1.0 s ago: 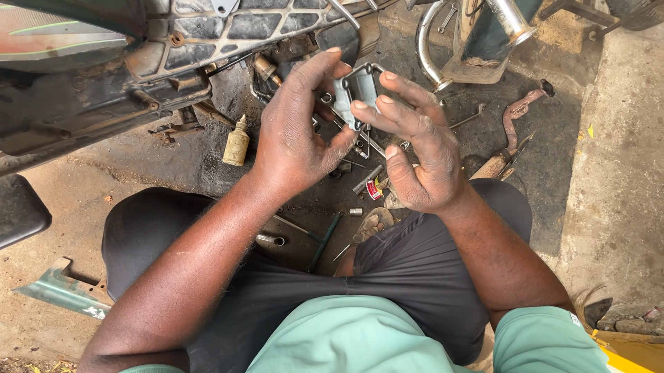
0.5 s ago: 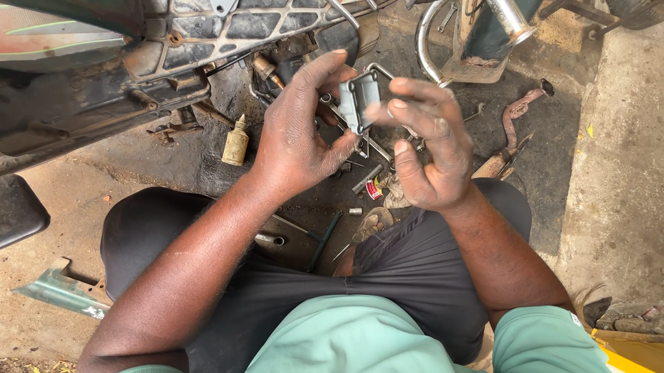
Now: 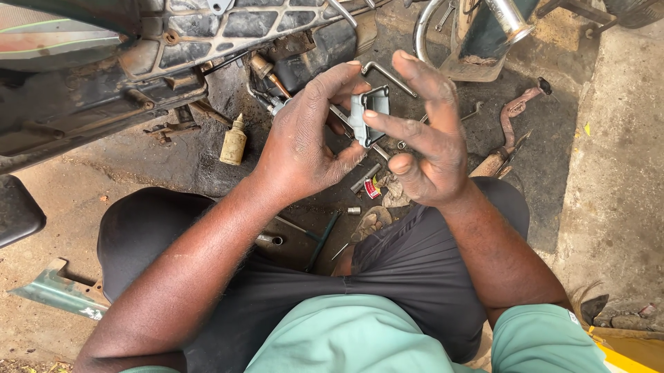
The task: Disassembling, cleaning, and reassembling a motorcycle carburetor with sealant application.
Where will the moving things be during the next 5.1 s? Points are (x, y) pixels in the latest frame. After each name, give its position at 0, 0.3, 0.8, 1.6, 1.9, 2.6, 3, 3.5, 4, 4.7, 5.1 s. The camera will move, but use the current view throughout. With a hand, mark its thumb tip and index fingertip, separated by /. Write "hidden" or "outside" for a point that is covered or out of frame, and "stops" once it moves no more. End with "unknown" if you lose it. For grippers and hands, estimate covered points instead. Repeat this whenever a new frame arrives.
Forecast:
square gray carburetor float bowl: (370, 112) (370, 110) (373, 119) (376, 120) (377, 120) (377, 119) (377, 115) (372, 105) (364, 96) (367, 98) (355, 84)
left hand: (364, 152)/(353, 64) (364, 149)/(349, 61) (365, 153)/(357, 65) (365, 153)/(356, 66) (369, 151)/(355, 66) (367, 150)/(354, 63) (366, 145)/(347, 58) (371, 136)/(332, 57) (367, 127)/(312, 47) (367, 128)/(318, 51) (360, 116)/(301, 44)
right hand: (395, 170)/(368, 119) (397, 175)/(368, 128) (393, 172)/(374, 114) (413, 148)/(391, 97) (414, 137)/(394, 92) (410, 138)/(394, 101) (419, 133)/(402, 100) (417, 136)/(404, 91) (398, 149)/(392, 87) (406, 158)/(392, 101) (397, 164)/(385, 99)

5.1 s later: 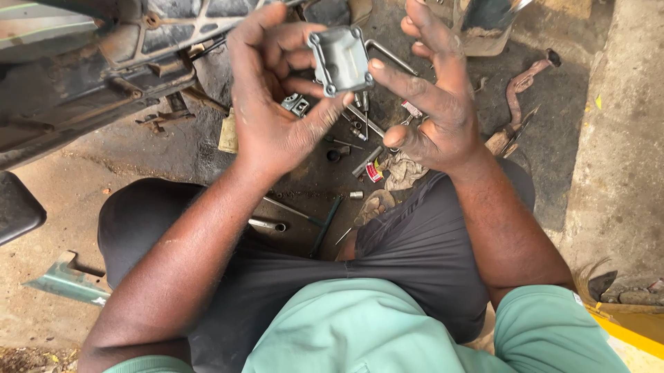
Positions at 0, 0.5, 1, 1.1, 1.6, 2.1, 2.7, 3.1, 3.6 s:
square gray carburetor float bowl: (340, 61) (325, 49) (324, 49) (325, 51) (324, 50) (331, 51) (339, 62) (367, 91) (369, 100)
left hand: (349, 96)/(278, 19) (338, 85)/(263, 22) (337, 88)/(261, 32) (340, 91)/(264, 35) (342, 92)/(266, 36) (343, 93)/(274, 38) (350, 96)/(293, 39) (361, 120)/(332, 59) (362, 129)/(335, 54)
right hand: (389, 145)/(375, 76) (373, 144)/(366, 76) (361, 152)/(358, 72) (355, 154)/(354, 73) (355, 155)/(353, 82) (353, 170)/(346, 93) (355, 177)/(343, 105) (373, 179)/(358, 97) (394, 136)/(380, 69)

